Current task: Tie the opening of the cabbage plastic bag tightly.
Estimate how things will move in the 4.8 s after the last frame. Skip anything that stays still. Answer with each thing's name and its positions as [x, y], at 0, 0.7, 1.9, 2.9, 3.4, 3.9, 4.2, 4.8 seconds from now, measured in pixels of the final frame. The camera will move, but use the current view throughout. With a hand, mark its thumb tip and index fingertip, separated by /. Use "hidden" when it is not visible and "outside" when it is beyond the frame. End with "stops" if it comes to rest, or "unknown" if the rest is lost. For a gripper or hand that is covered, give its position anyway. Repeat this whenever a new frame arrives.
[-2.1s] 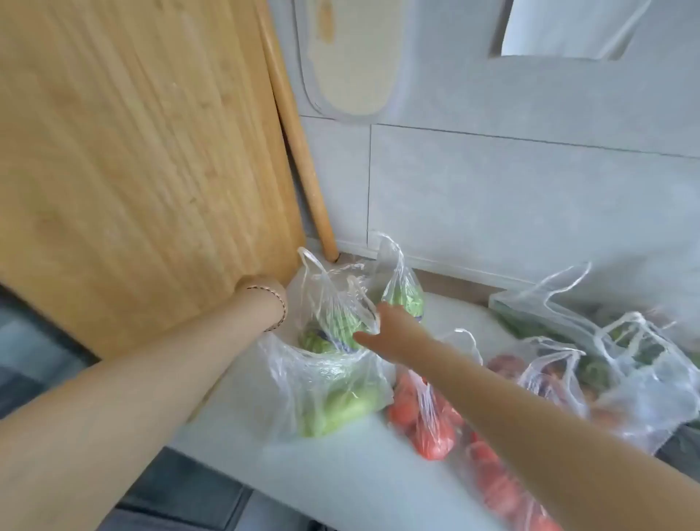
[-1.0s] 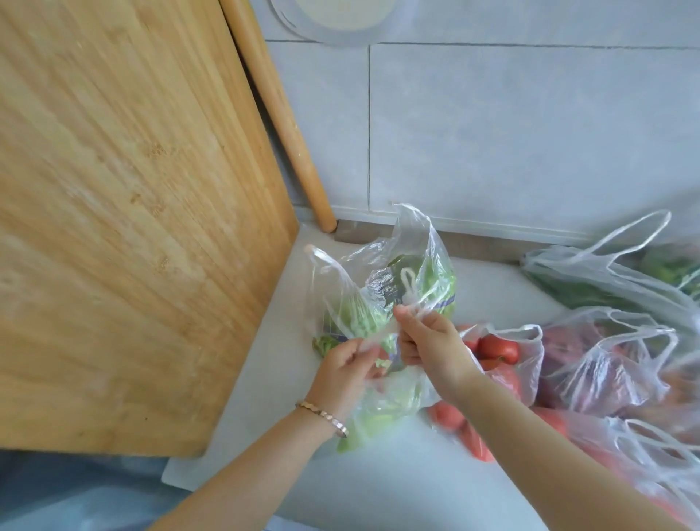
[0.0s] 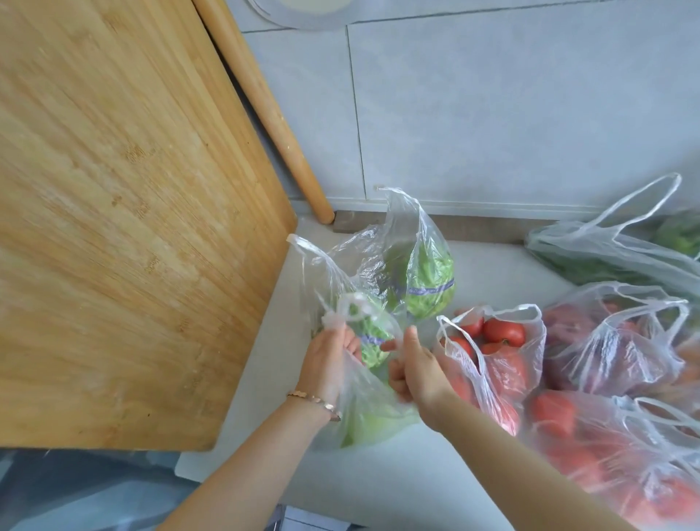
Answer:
plastic bag of pale green squash: [370, 407] [364, 411] [390, 412] [386, 415] [388, 406] [377, 401] [379, 401] [385, 402]
left hand: [341, 311]/[342, 347] [399, 326]/[417, 337] [381, 385]/[378, 390] [394, 358]/[393, 378] [387, 362]/[376, 386] [375, 351]/[368, 374] [375, 351]/[370, 374] [379, 359]/[375, 381]
right hand: [398, 330]/[376, 350] [371, 371]/[382, 383] [381, 361]/[396, 379] [393, 392]/[404, 388] [426, 346]/[438, 395] [396, 422]/[392, 395] [397, 375]/[411, 385] [432, 331]/[424, 360]

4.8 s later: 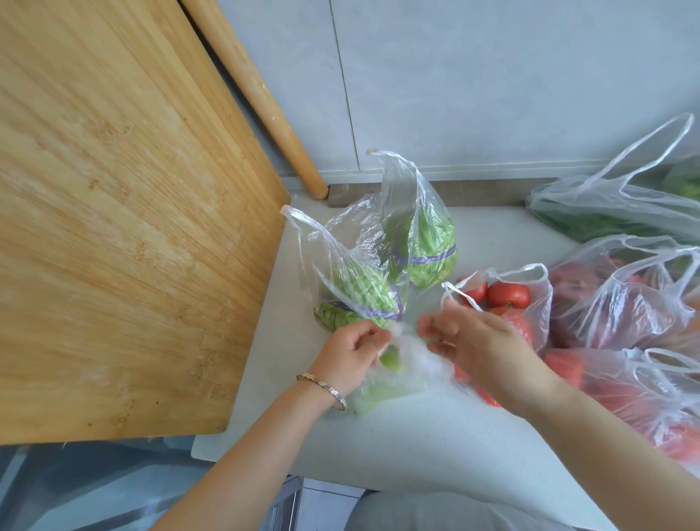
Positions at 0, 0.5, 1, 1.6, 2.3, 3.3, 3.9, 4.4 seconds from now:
plastic bag of pale green squash: [394, 372] [384, 376] [397, 372] [397, 372] [394, 375] [376, 381] [364, 397] [386, 393]
left hand: [384, 331]/[382, 352] [380, 329]/[375, 354] [379, 334]/[377, 353] [395, 338]/[387, 355] [334, 362]/[301, 381] [383, 316]/[351, 331] [416, 298]/[376, 313] [399, 351]/[388, 357]
right hand: [438, 297]/[432, 327] [396, 406]/[386, 366] [433, 356]/[433, 366] [461, 291]/[449, 315] [477, 360]/[498, 368] [378, 343]/[378, 348] [359, 371]/[381, 389] [386, 350]/[391, 380]

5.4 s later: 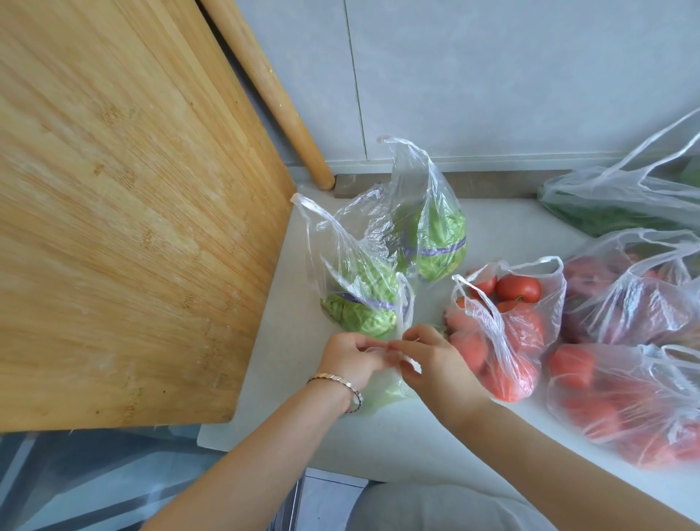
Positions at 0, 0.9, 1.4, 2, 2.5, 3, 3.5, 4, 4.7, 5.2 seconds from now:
plastic bag of pale green squash: [387, 385] [407, 384] [400, 386] [398, 373] stops
plastic bag of two cabbages: [394, 259] [394, 259] [394, 259] [394, 259] [388, 259] [392, 272] stops
left hand: [404, 357]/[396, 351] [414, 358]/[411, 355] [403, 352]/[403, 352] [358, 250]/[289, 221] [302, 224]/[321, 243] [300, 201]/[304, 225] [364, 196]/[371, 217] [379, 215]/[381, 213] [385, 225]/[374, 241] [386, 237]/[368, 237]
right hand: [402, 364]/[384, 352] [415, 383]/[401, 369] [409, 359]/[416, 375] [422, 263]/[411, 247] [419, 157]/[410, 189] [457, 185]/[454, 221] [388, 183]/[384, 188] [375, 215]/[369, 232] [389, 224]/[388, 225] [404, 251]/[387, 243]

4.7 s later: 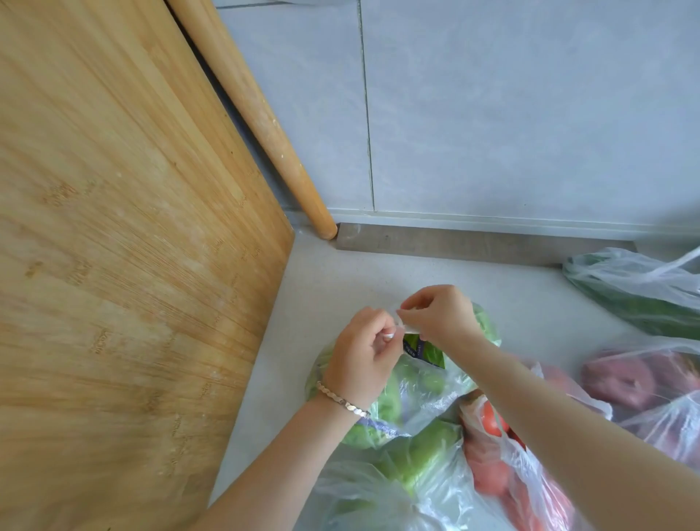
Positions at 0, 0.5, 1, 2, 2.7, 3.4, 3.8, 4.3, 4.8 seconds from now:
plastic bag of two cabbages: [407, 378] [408, 380] [391, 376] [409, 376] [402, 382] [409, 380] [412, 381] [405, 379] [403, 378]
left hand: [399, 324]/[385, 343] [397, 326]/[376, 330] [366, 306]/[354, 322] [399, 295]/[403, 280] [430, 331]/[427, 308] [401, 300]/[412, 291] [432, 302]/[429, 305] [394, 323]/[395, 315] [405, 327]/[409, 322]
right hand: [401, 307]/[399, 307] [418, 348]/[399, 343] [429, 317]/[424, 342] [430, 318]/[417, 353] [440, 284]/[427, 300] [404, 322]/[405, 344] [401, 328]/[410, 356] [407, 320]/[404, 331] [415, 317]/[408, 329]

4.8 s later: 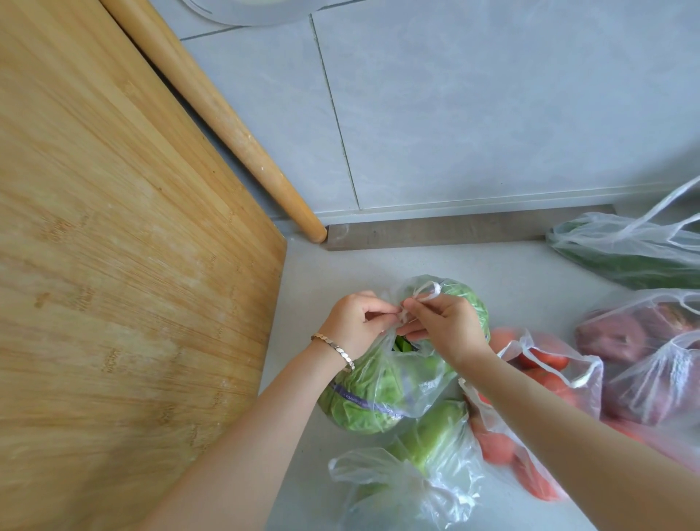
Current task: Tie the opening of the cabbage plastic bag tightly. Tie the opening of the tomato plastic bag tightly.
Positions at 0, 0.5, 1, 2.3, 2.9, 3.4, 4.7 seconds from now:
small plastic bag of tomatoes: [532, 407] [532, 407] [532, 407] [532, 407] [532, 407] [532, 407] [525, 493]
left hand: [397, 313]/[401, 308] [399, 309]/[395, 313] [397, 316]/[397, 327] [399, 317]/[400, 317] [379, 310]/[384, 314] [523, 451]/[520, 369] [504, 457]/[472, 489]
right hand: [405, 303]/[398, 315] [393, 313]/[413, 291] [399, 322]/[387, 310] [401, 325]/[394, 325] [412, 331]/[409, 341] [547, 410]/[549, 340] [622, 443]/[638, 484]

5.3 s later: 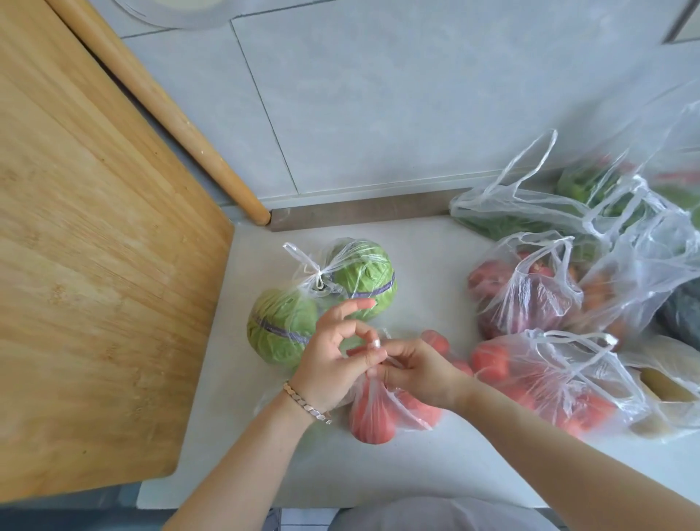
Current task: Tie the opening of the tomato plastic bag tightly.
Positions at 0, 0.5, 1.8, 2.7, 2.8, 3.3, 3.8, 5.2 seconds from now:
small plastic bag of tomatoes: [396, 400] [408, 390] [409, 395] [416, 396] [416, 397] [407, 393] [403, 392] [410, 390]
left hand: [389, 351]/[383, 345] [384, 353]/[394, 377] [405, 325]/[412, 342] [405, 337]/[411, 341] [403, 349]/[408, 351] [395, 343]/[400, 344] [369, 341]/[375, 346] [405, 357]/[397, 364]
right hand: [368, 371]/[355, 360] [396, 321]/[385, 331] [411, 335]/[408, 362] [415, 324]/[410, 328] [410, 332]/[412, 350] [405, 369]/[397, 361] [426, 357]/[419, 364] [402, 369]/[393, 371]

